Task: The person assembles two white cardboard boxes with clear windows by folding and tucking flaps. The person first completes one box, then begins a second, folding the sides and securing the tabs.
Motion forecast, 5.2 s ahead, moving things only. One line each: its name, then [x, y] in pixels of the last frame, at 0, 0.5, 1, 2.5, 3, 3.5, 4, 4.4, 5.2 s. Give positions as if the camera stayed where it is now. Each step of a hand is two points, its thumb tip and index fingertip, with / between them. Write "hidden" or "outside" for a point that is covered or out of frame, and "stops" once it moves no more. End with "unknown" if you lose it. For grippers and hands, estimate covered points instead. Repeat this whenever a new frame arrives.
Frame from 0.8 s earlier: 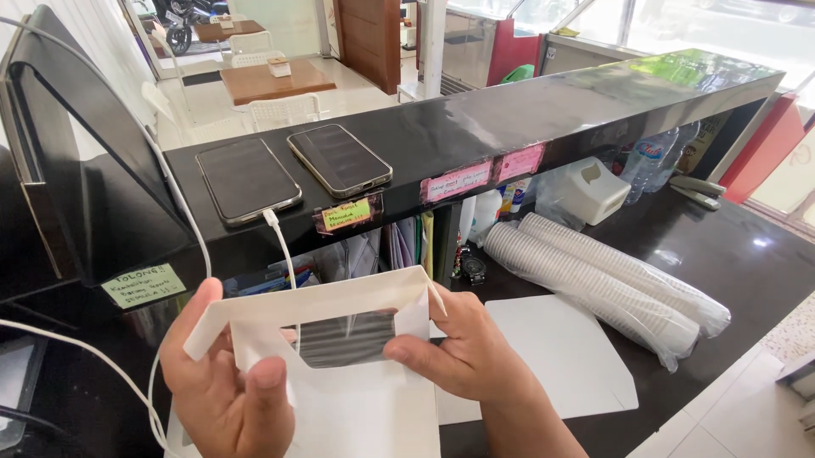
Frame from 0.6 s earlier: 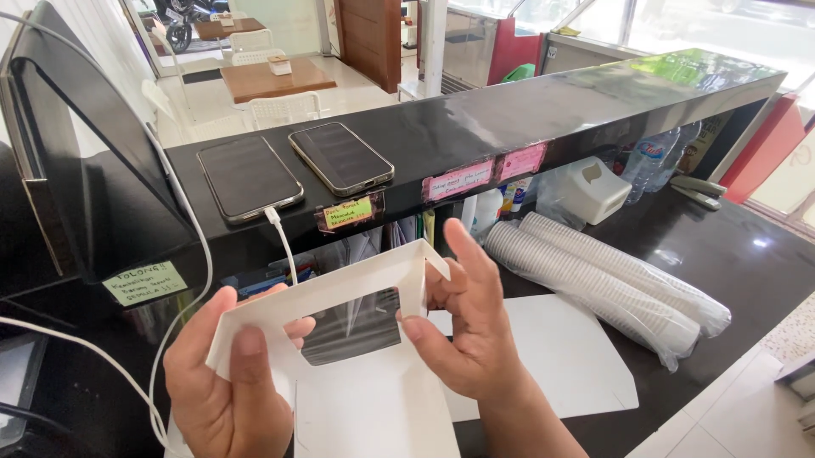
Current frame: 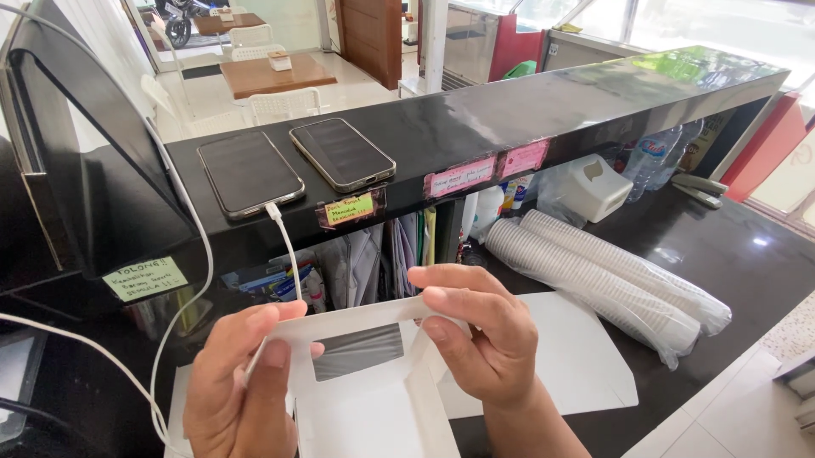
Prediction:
white cardboard box with clear window: [363, 382] [371, 367] [369, 369] [375, 399] [378, 398] [377, 403] [424, 401] [425, 439] outside
left hand: [276, 347]/[269, 322] [263, 348]/[250, 331] [275, 364]/[265, 340] [315, 368]/[289, 340] [321, 367]/[307, 358] [313, 375]/[286, 357] [377, 426]/[362, 409] [428, 425]/[438, 403] [441, 419]/[432, 416]
right hand: [428, 323]/[433, 290] [431, 303]/[451, 259] [431, 297]/[459, 259] [424, 343]/[413, 336] [426, 347]/[419, 342] [419, 377]/[415, 331] [455, 361]/[491, 320] [443, 437]/[471, 424] [454, 430]/[456, 418]

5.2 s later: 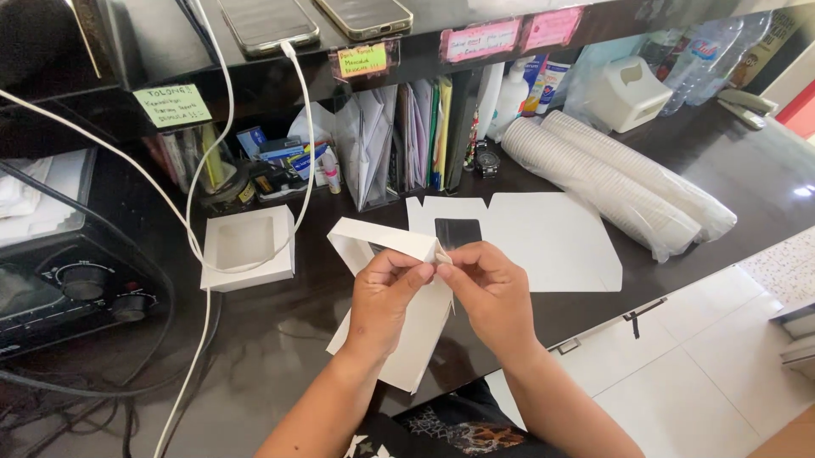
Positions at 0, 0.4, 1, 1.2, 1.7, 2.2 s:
white cardboard box with clear window: [405, 295] [398, 292] [407, 289] [413, 289] [425, 286] [414, 278]
left hand: [430, 268]/[422, 266] [437, 273]/[429, 273] [424, 270]/[423, 272] [426, 278]/[424, 278] [411, 271]/[426, 268] [418, 264]/[423, 275]
right hand: [439, 269]/[442, 261] [445, 271]/[441, 264] [444, 283]/[441, 273] [448, 288]/[444, 276] stops

